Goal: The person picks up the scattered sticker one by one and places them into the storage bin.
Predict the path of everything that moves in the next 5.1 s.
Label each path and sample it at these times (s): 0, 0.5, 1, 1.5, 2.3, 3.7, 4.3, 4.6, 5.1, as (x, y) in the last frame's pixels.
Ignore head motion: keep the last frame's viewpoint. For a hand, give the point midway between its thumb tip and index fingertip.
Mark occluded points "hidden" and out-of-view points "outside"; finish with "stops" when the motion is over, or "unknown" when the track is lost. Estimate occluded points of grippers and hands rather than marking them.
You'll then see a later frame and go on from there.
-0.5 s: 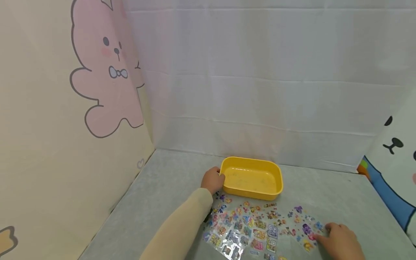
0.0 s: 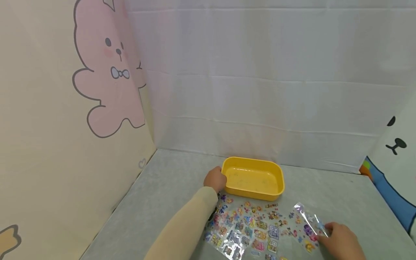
clear sticker sheet with purple and pink ponies: (304, 227) (304, 227) (304, 227) (304, 222) (303, 216) (279, 186) (262, 174) (259, 170) (254, 177)

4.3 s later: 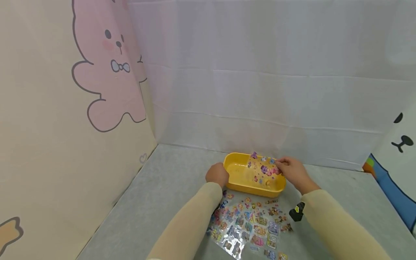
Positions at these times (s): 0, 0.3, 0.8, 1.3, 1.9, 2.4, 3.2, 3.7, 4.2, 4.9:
clear sticker sheet with purple and pink ponies: (263, 170) (261, 167) (255, 173) (254, 177) stops
right hand: (274, 163) (271, 160) (264, 166) (261, 172) (266, 172) (266, 174) (268, 180) (273, 189) (281, 199) (271, 205)

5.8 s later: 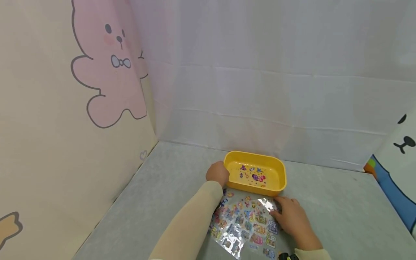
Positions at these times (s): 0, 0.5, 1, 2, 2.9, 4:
clear sticker sheet with small brown and orange figures: (268, 209) (269, 209) (269, 210) (269, 211) (271, 214) (271, 195)
right hand: (272, 206) (272, 205) (273, 205) (275, 208) (278, 202) (284, 183)

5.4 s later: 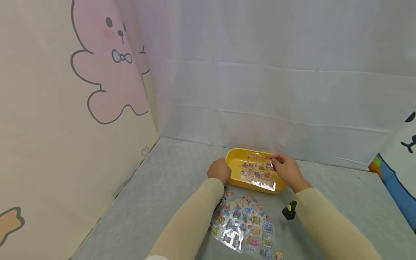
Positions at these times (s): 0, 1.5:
right hand: (270, 159) (260, 167)

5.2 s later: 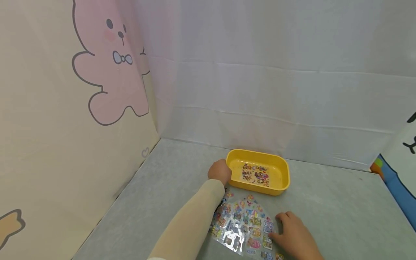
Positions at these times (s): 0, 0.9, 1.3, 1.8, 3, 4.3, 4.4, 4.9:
clear sticker sheet with large square pastel stickers: (261, 237) (263, 237) (263, 237) (262, 237) (263, 237) (261, 227) (261, 226) (259, 224)
right hand: (271, 229) (277, 231) (278, 233) (278, 233) (274, 232) (276, 218) (276, 217) (274, 213)

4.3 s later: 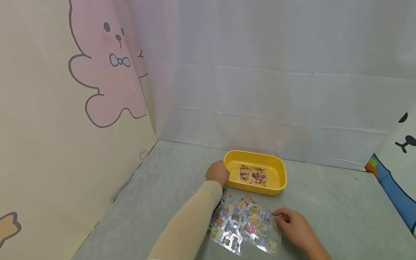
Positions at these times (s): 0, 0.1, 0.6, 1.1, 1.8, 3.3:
clear sticker sheet with large square pastel stickers: (259, 227) (259, 226) (256, 224) (258, 221) (254, 211) (256, 173)
right hand: (273, 218) (274, 217) (272, 213) (272, 210) (266, 197) (265, 162)

